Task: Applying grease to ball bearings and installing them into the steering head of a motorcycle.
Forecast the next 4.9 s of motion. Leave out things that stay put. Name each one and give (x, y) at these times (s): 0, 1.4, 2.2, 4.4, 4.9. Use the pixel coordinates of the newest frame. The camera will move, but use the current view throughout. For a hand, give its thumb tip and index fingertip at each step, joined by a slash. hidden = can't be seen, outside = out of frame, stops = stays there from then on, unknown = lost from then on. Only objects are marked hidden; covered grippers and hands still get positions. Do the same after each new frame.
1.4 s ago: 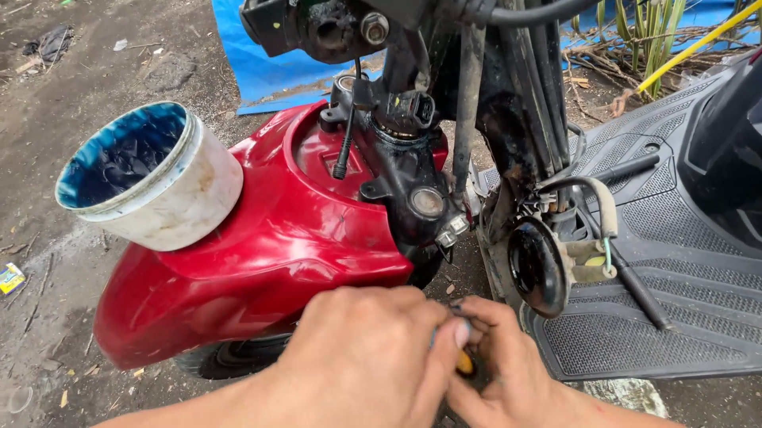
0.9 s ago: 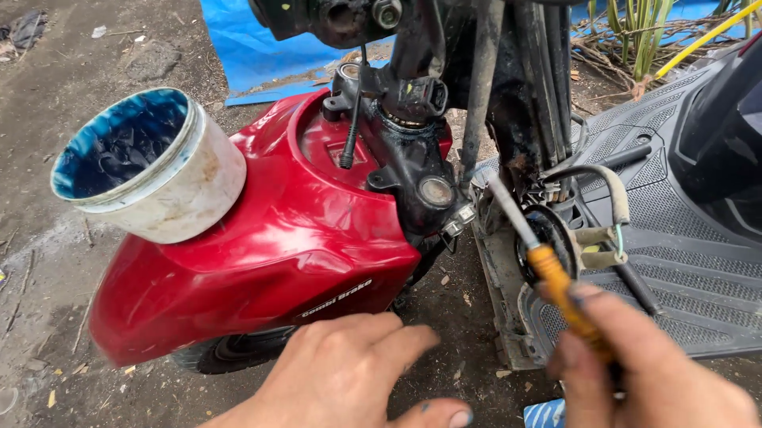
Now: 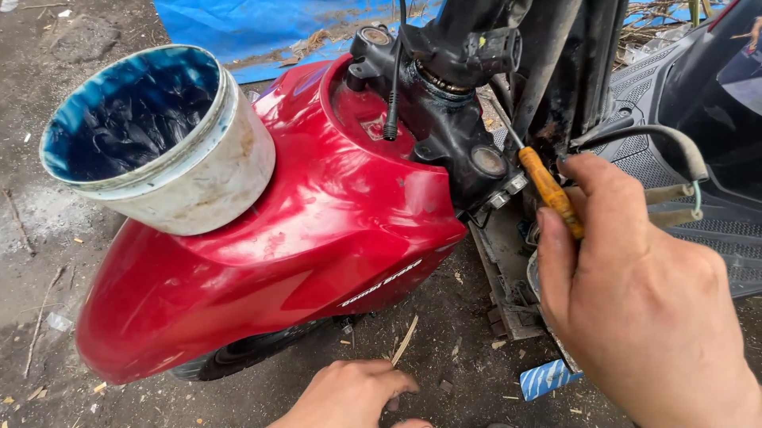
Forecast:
orange-handled hook pick tool: (536, 170) (522, 157) (527, 167) hidden hidden
left hand: outside/(406, 396) (381, 412)/(397, 397) (387, 404)/(402, 395) unknown
right hand: (561, 213)/(588, 156) (544, 198)/(570, 139) (546, 211)/(570, 150) (545, 227)/(530, 121) (563, 197)/(495, 95)

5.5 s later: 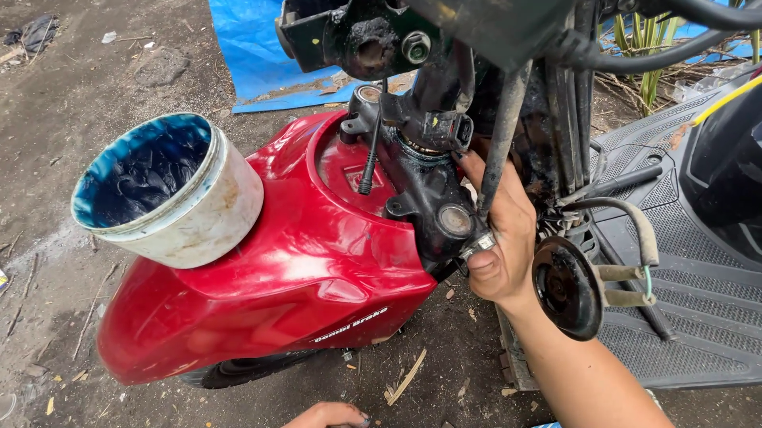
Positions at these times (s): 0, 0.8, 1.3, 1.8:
left hand: (365, 421)/(362, 420) outside/(353, 425) outside outside
right hand: (482, 260)/(457, 155) (514, 238)/(467, 134) (516, 216)/(453, 132) (525, 197)/(453, 122)

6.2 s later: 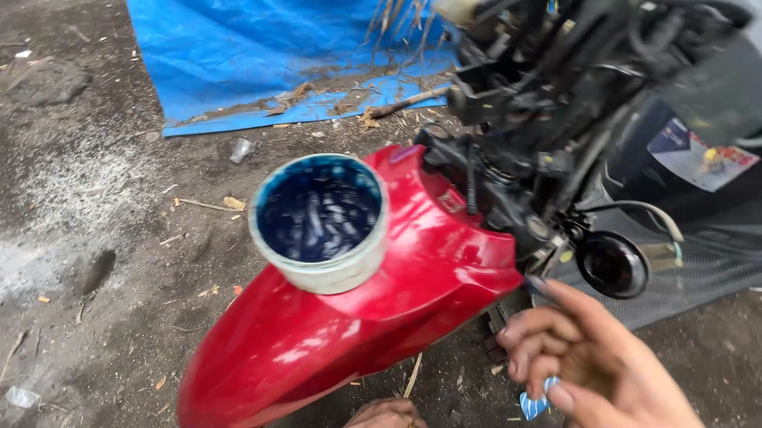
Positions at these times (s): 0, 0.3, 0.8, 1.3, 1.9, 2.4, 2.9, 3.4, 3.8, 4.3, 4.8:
orange-handled hook pick tool: hidden (412, 419) (400, 422) outside outside outside outside outside outside outside (464, 408)
left hand: (405, 418)/(418, 420) (422, 425)/(420, 426) (414, 422)/outside outside unknown
right hand: (550, 395)/(538, 284) (568, 281)/(548, 204) (564, 203)/(519, 149) (538, 172)/(493, 130) (504, 169)/(486, 141) (502, 179)/(489, 145) (533, 187)/(512, 152) (511, 188)/(489, 149) (524, 191)/(500, 168) (547, 281)/(550, 195) (537, 395)/(494, 314)

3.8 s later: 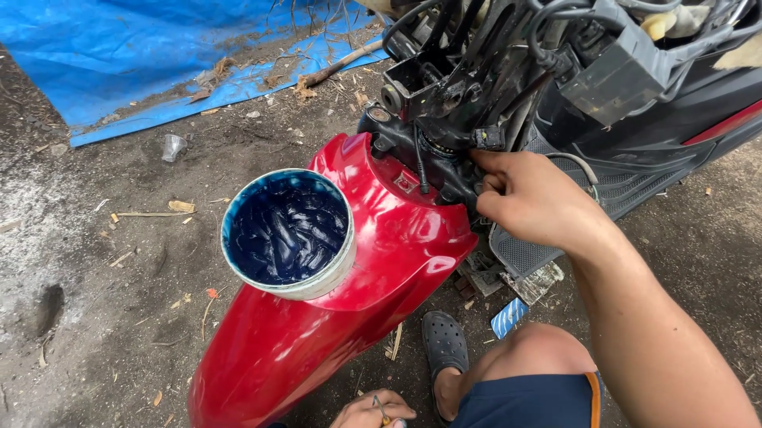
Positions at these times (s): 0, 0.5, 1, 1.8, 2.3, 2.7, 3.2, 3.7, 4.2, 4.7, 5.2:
orange-handled hook pick tool: (386, 420) (441, 419) (472, 405) (460, 402) (503, 332) (573, 251) (545, 193) (535, 185) (536, 184) (540, 188) (531, 188)
left hand: (404, 419)/(411, 422) (438, 393)/(461, 406) (490, 419)/outside (473, 415)/outside (512, 319)/(536, 311) (592, 268)/(568, 227) (526, 311)/(528, 294) (515, 327)/(520, 317) (505, 330)/(511, 323) (503, 332)/(507, 326) (502, 332)/(505, 327)
right hand: (495, 201)/(470, 174) (523, 286)/(519, 211) (524, 378)/(486, 324) (521, 347)/(485, 329) (545, 364)/(591, 316) (590, 276)/(643, 254) (587, 212)/(608, 176) (581, 199)/(597, 164) (587, 193)/(602, 163) (586, 200)/(604, 172) (573, 201)/(591, 174)

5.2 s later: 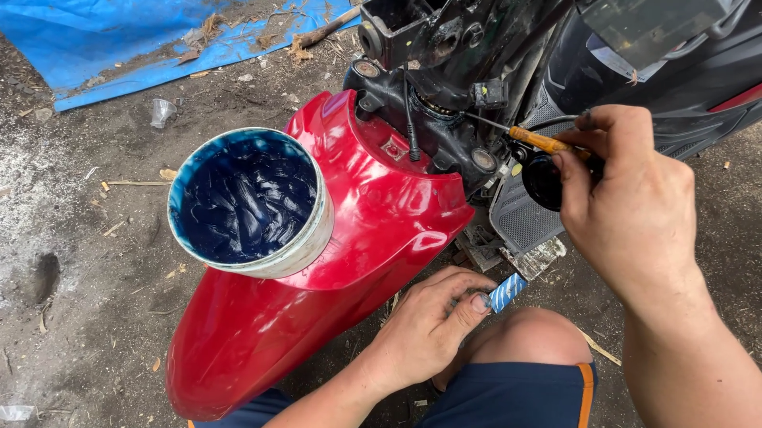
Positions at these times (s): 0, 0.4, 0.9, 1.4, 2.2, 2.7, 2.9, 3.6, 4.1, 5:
orange-handled hook pick tool: (527, 137) (537, 136) (528, 134) (531, 134) (529, 137) (478, 315) (427, 347) outside (63, 184) (18, 234)
left hand: (484, 299)/(491, 294) (479, 298)/(485, 291) (478, 301)/(485, 294) (478, 301)/(485, 296) (476, 308)/(485, 303) (485, 367)/(489, 288) (446, 362)/(473, 282) outside (2, 136)/(42, 28) outside
right hand: (577, 152)/(599, 117) (587, 152)/(619, 118) (574, 151)/(602, 118) (577, 155)/(609, 120) (577, 154)/(609, 121) (527, 344)/(590, 315) (472, 365)/(526, 326) (339, 127)/(256, 123) (297, 118)/(283, 106) (529, 222)/(490, 128)

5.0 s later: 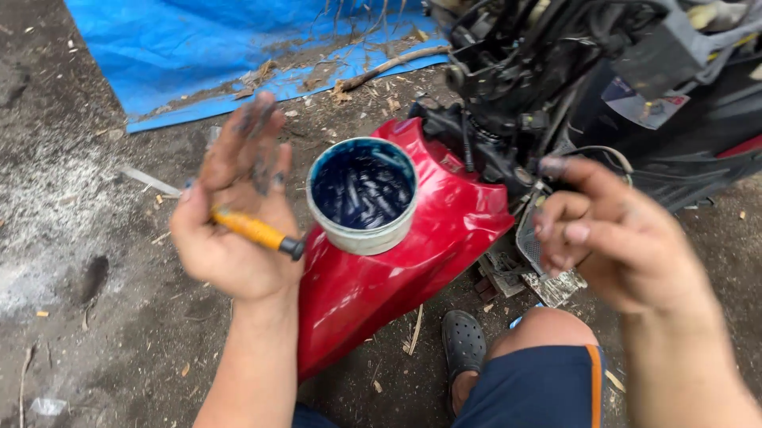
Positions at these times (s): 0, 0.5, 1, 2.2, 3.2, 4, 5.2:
orange-handled hook pick tool: (229, 219) (212, 157) hidden (198, 15) (192, 21) (194, 20) (197, 25)
left hand: (195, 188)/(245, 110) (198, 111)/(226, 63) outside (215, 1)/(259, 41) (213, 12)/(253, 48) (214, 12)/(253, 49) (216, 18)/(253, 55)
right hand: (572, 232)/(539, 166) (557, 314)/(524, 264) (538, 347)/(494, 321) (571, 142)/(590, 131) (559, 122)/(554, 140) (590, 130)/(584, 134) (585, 142)/(599, 140)

